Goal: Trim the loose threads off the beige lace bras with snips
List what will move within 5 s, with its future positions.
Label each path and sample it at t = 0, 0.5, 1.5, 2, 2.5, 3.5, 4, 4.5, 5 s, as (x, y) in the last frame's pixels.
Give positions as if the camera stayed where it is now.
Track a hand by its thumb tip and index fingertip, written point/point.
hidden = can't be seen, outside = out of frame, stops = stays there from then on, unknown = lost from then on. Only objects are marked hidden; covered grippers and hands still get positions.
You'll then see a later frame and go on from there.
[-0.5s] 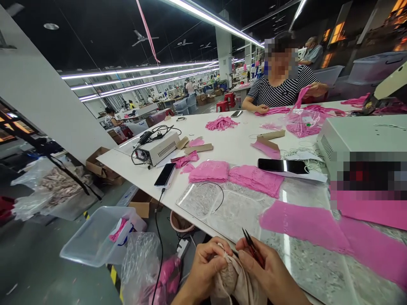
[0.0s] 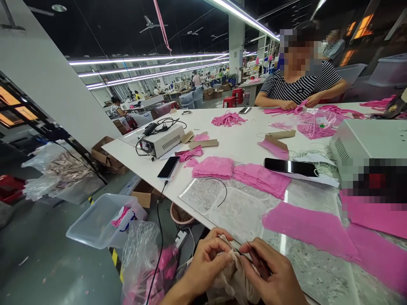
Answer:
beige lace bra: (234, 280) (236, 283) (237, 278) (233, 286) (233, 286) (236, 286) (238, 284) (238, 284) (243, 286)
dark thread snips: (256, 261) (248, 248) (258, 251) (249, 264) (248, 264) (253, 268) (255, 269) (256, 268) (261, 265)
left hand: (234, 257)/(235, 262) (238, 262)/(237, 265) (238, 254)/(236, 260) (241, 255)/(240, 263) (241, 255)/(240, 263) (239, 255)/(242, 263) (240, 259)/(244, 264) (242, 258)/(245, 263) (245, 261)/(246, 268)
right hand: (239, 255)/(241, 264) (234, 253)/(242, 264) (251, 244)/(244, 265) (247, 258)/(248, 290) (246, 258)/(248, 290) (246, 266)/(252, 286) (247, 265)/(250, 285) (250, 266)/(254, 286) (246, 261)/(245, 267)

